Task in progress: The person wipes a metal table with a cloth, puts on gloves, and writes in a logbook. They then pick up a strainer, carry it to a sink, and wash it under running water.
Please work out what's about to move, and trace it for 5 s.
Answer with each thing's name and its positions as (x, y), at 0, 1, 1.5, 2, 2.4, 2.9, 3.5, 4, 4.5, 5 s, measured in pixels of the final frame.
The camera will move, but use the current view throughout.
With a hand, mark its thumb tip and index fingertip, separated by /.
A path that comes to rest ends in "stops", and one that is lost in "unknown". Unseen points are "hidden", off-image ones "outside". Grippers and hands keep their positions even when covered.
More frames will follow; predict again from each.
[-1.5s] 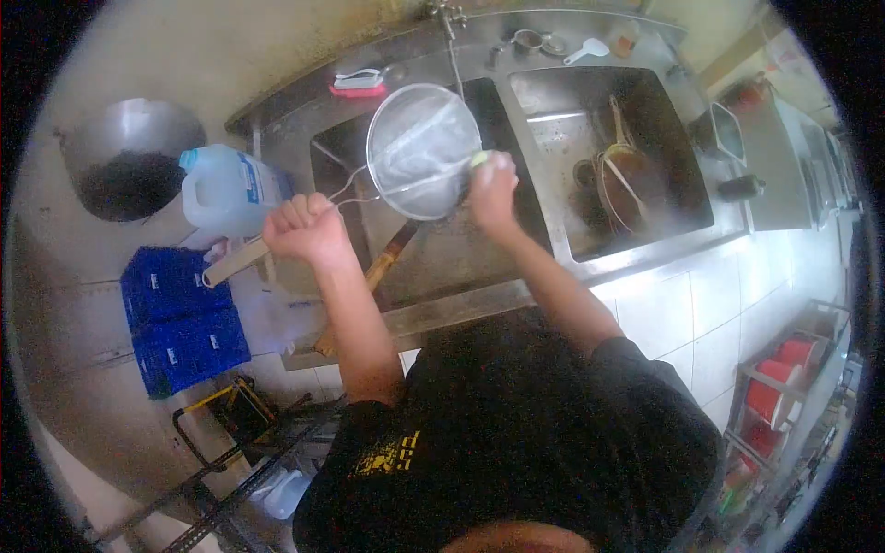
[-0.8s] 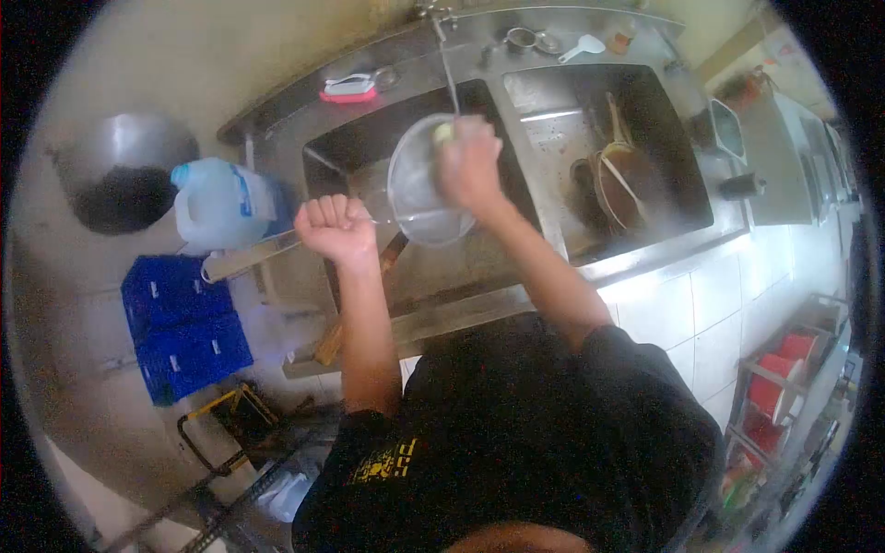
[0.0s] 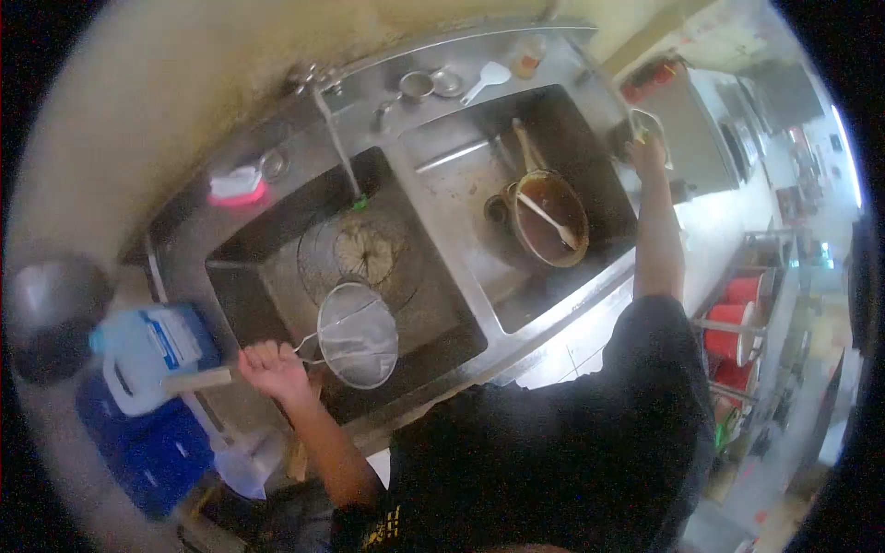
metal mesh strainer with long handle: (357, 335) (331, 330) (292, 363) (269, 389) (268, 371) (284, 369) (279, 374) (284, 380) (358, 273) (362, 254)
metal faucet spout with green tip: (340, 149) (340, 149) (335, 151) (323, 164) (328, 160) (325, 164) (331, 161) (339, 153) (318, 167) (297, 175)
left hand: (239, 350)/(258, 368) (236, 343)/(253, 359) (199, 268)/(229, 268) (330, 271)/(339, 277) (336, 272)/(341, 277) (347, 272)/(331, 259) (343, 266)/(325, 260) (328, 263)/(316, 269) (254, 290)/(279, 270) (275, 283)/(286, 263)
right hand: (639, 132)/(633, 130) (368, 217)/(364, 225) (350, 211)/(357, 194) (331, 215)/(334, 220) (338, 213)/(347, 208) (334, 222)/(344, 225) (339, 213)/(340, 212) (372, 215)/(376, 208) (320, 213)/(318, 224) (289, 218)/(287, 228)

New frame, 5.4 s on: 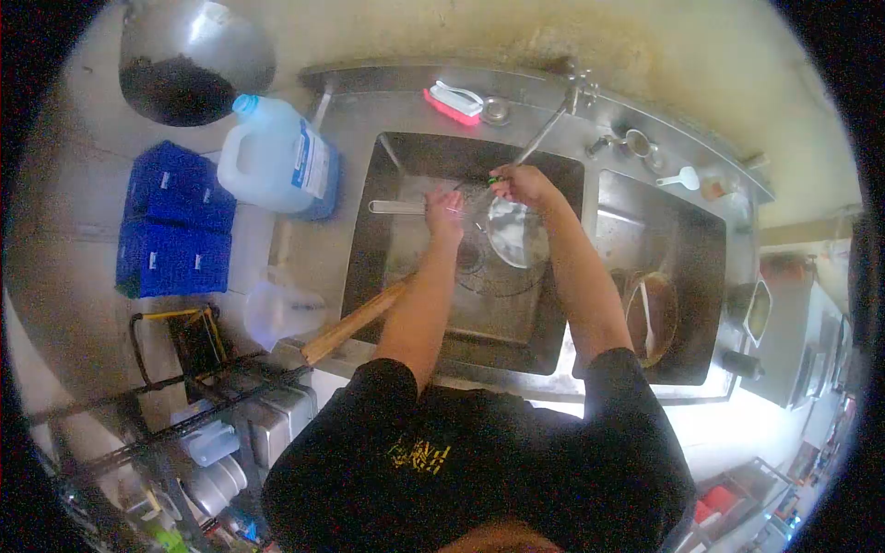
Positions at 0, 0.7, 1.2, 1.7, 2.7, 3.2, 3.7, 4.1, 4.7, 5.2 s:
metal mesh strainer with long handle: (516, 229) (513, 224) (517, 232) (516, 244) (501, 225) (497, 221) (494, 217) (497, 211) stops
metal faucet spout with green tip: (538, 137) (543, 138) (541, 140) (544, 138) (561, 147) (562, 143) (556, 147) (545, 145) stops
left hand: (427, 191)/(442, 185) (396, 202)/(414, 198) (397, 205)/(420, 204) (395, 212)/(417, 211) (372, 216)/(395, 217) (369, 215)/(392, 214) (369, 216)/(398, 215) (375, 219)/(409, 209) (378, 215)/(396, 209) (378, 212)/(400, 206)
right hand: (499, 169)/(490, 174) (503, 181)/(501, 179) (504, 177)/(497, 182) (507, 183)/(506, 185) (546, 196)/(543, 199) (548, 210)/(542, 202) (538, 191)/(531, 199) (521, 180)/(512, 189) (519, 183)/(515, 191) (513, 182)/(510, 189)

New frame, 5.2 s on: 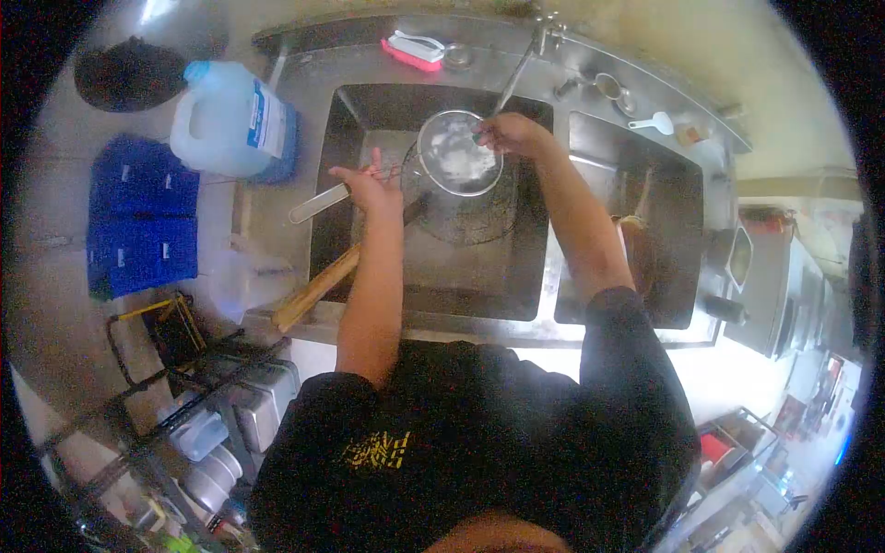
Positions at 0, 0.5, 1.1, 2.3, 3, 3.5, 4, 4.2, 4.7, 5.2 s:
metal mesh strainer with long handle: (459, 153) (461, 156) (465, 150) (473, 168) (481, 177) (486, 183) (486, 184) (488, 183) (490, 183) (483, 179)
left hand: (333, 172)/(357, 163) (331, 175)/(361, 168) (333, 170)/(366, 166) (333, 178)/(367, 175) (334, 181)/(370, 176) (334, 184)/(370, 181) (334, 187)/(371, 181) (337, 186)/(374, 181) (337, 188)/(374, 181) (329, 190)/(365, 183)
right hand: (480, 127)/(477, 135) (479, 142)/(479, 139) (478, 134)/(476, 136) (482, 140)/(487, 140) (472, 129)/(471, 129) (476, 126)/(472, 131) (484, 133)/(481, 137) (483, 128)/(480, 137) (485, 129)/(484, 141) (502, 148)/(506, 144)

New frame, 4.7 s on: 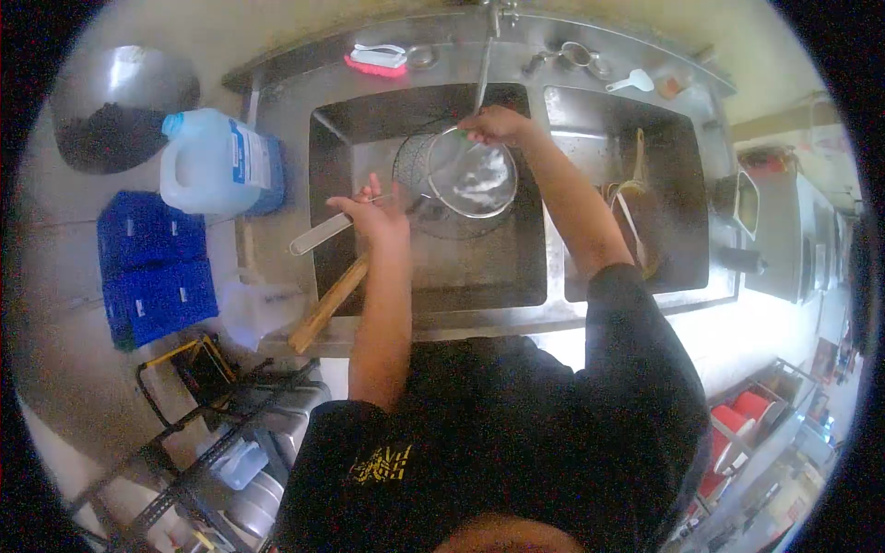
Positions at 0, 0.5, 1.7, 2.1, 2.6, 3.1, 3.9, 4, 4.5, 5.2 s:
metal mesh strainer with long handle: (472, 173) (464, 170) (461, 171) (461, 178) (465, 188) (469, 187) (479, 192) (479, 180) (450, 151) (461, 185)
left hand: (327, 205)/(361, 192) (320, 208)/(353, 195) (301, 219)/(323, 193) (309, 221)/(330, 195) (312, 222)/(330, 197) (315, 220)/(333, 200) (331, 207)/(348, 184) (332, 205)/(349, 181) (312, 220)/(324, 191) (311, 236)/(324, 208)
right hand: (459, 121)/(461, 133) (483, 136)/(487, 131) (462, 132)/(464, 129) (457, 128)/(462, 134) (468, 135)/(470, 132) (451, 119)/(454, 134) (456, 130)/(455, 132) (458, 127)/(460, 135) (484, 134)/(497, 141) (473, 131)/(478, 130)

